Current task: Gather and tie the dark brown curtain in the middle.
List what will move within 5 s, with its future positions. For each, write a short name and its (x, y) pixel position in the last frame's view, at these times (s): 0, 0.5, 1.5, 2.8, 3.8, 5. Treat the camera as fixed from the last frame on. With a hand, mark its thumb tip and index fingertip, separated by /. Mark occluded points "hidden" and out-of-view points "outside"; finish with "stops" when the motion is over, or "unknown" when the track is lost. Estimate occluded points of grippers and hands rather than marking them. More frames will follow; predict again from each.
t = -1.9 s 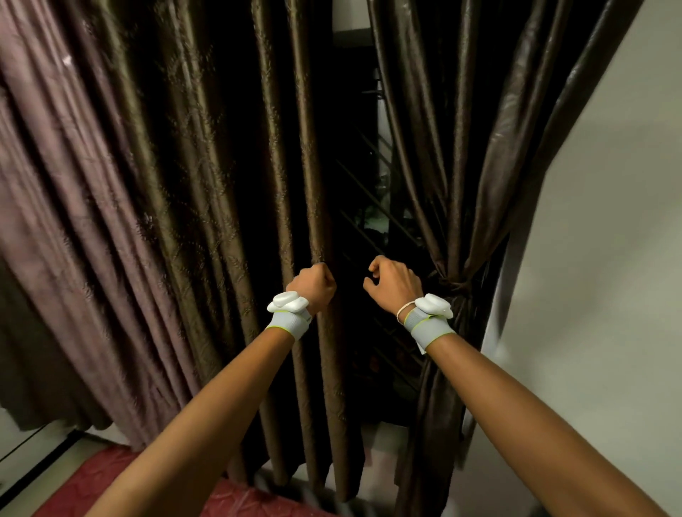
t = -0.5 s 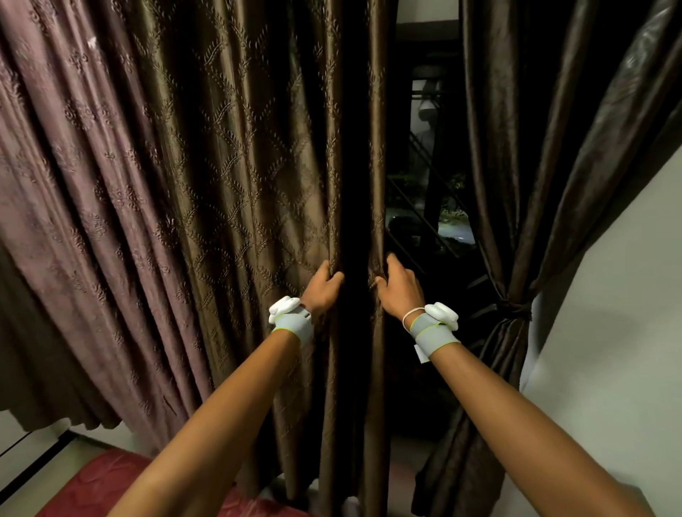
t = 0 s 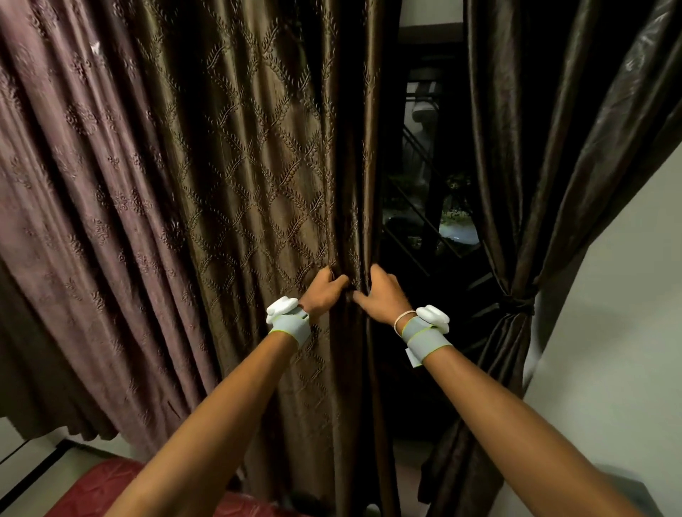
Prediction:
dark brown embossed curtain: (288, 224) (288, 220) (293, 214) (276, 212) (267, 213) (262, 202)
left hand: (344, 281)/(349, 284) (336, 278)/(330, 272) (347, 282)/(342, 286) (319, 278)/(315, 276) (298, 274)/(290, 273) (274, 277)/(267, 273)
right hand: (353, 294)/(368, 285) (362, 285)/(374, 284) (348, 297)/(357, 289) (314, 297)/(326, 290) (305, 288)/(312, 289) (285, 286)/(293, 282)

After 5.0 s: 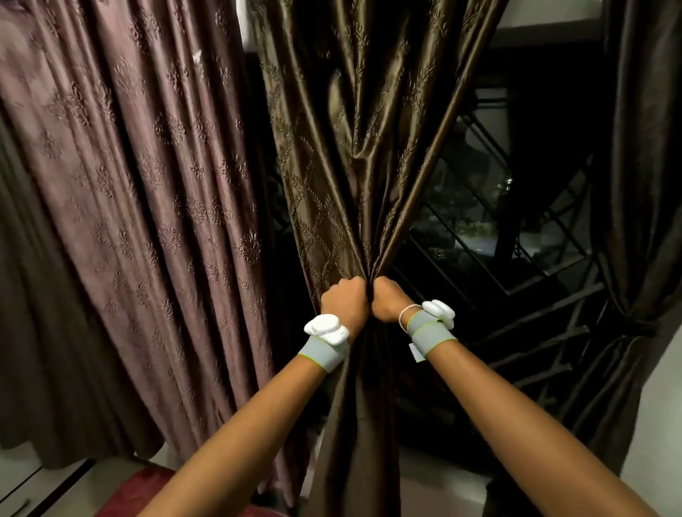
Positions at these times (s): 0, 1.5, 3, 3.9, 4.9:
dark brown embossed curtain: (357, 213) (368, 221) (378, 225) (388, 232) (386, 242)
left hand: (363, 293)/(353, 288) (363, 308)/(370, 310) (391, 281)/(384, 283) (360, 364)/(363, 356) (361, 332)/(361, 331)
right hand: (370, 302)/(376, 298) (369, 308)/(380, 305) (358, 314)/(365, 297) (367, 328)/(360, 315) (360, 332)/(358, 334)

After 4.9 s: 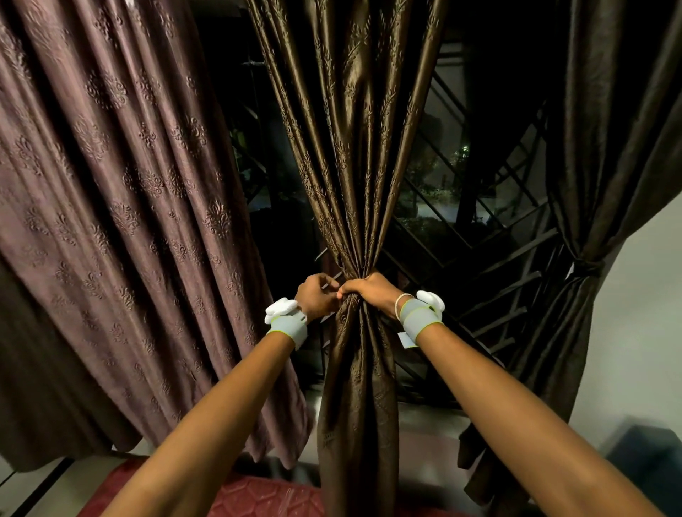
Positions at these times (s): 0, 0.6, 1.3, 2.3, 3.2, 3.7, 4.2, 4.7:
dark brown embossed curtain: (357, 203) (357, 202) (360, 215) (361, 219) (354, 219) (357, 217) (352, 215) (349, 218)
left hand: (339, 294)/(339, 293) (378, 314)/(381, 293) (364, 307)/(376, 299) (370, 293)/(354, 281) unknown
right hand: (338, 293)/(337, 296) (341, 263)/(349, 282) (392, 319)/(386, 323) (376, 314)/(386, 322) (335, 348)/(337, 338) (335, 288)/(360, 295) (339, 286)/(356, 292) (339, 287)/(355, 294)

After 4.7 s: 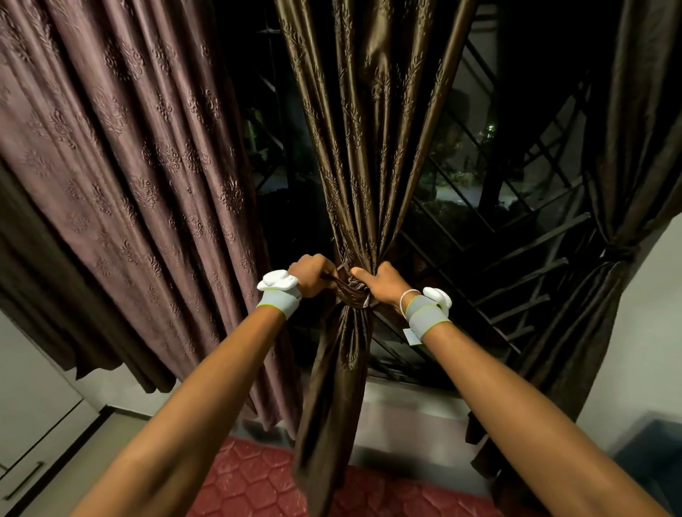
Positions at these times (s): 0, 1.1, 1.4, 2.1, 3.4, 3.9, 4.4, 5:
left hand: (335, 287)/(335, 281) (384, 284)/(375, 281) (385, 284)/(375, 276) (386, 274)/(376, 267) (380, 300)/(372, 298) (361, 312)/(369, 314) (336, 305)/(331, 299) (352, 297)/(341, 297)
right hand: (354, 268)/(370, 276) (367, 285)/(370, 287) (384, 309)/(392, 294) (398, 295)/(408, 294) (375, 335)/(360, 314) (361, 287)/(379, 290) (351, 283)/(375, 291) (356, 284)/(376, 294)

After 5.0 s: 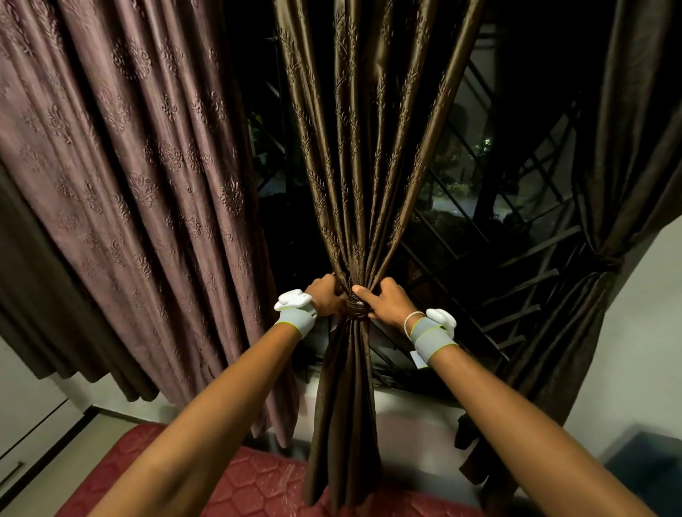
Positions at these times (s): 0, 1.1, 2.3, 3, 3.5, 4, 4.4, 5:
dark brown embossed curtain: (362, 208) (366, 204) (367, 204) (347, 205) (342, 205) (343, 207) (359, 204) (364, 201)
left hand: (348, 300)/(337, 300) (371, 302)/(372, 302) (359, 292)/(352, 289) (346, 299)/(336, 293) (345, 297)/(338, 292) (345, 295)/(340, 290) (353, 297)/(352, 293) (358, 291)/(363, 283)
right hand: (352, 287)/(372, 297) (383, 318)/(385, 308) (365, 303)/(356, 297) (344, 286)/(350, 282) (343, 285)/(348, 283) (343, 310)/(349, 291) (354, 304)/(363, 299) (364, 307)/(369, 298)

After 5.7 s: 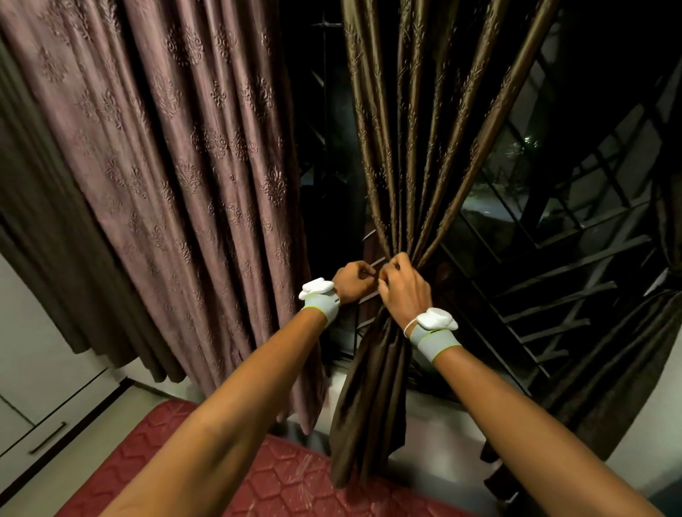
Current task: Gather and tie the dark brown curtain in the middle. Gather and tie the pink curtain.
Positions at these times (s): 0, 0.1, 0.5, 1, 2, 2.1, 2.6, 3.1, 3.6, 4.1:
dark brown embossed curtain: (413, 203) (411, 201) (416, 184) stops
pink embossed curtain: (240, 192) (240, 192) (240, 192) (257, 175) (251, 159) (250, 158) (218, 160) stops
left hand: (374, 283)/(372, 278) (355, 281)/(356, 275) (291, 273)/(293, 273) (273, 244)/(264, 241) (257, 226)/(241, 226) (258, 227)/(247, 228) (267, 240)/(254, 240) (263, 233)/(249, 224) (261, 237)/(263, 237) (255, 239)/(242, 244)
right hand: (383, 285)/(389, 281) (370, 277)/(374, 270) (307, 261)/(313, 250) (278, 259)/(285, 248) (313, 244)/(309, 241) (314, 244)/(309, 240) (265, 251)/(268, 242) (269, 249)/(277, 248) (272, 259)/(270, 249) (279, 245)/(286, 239)

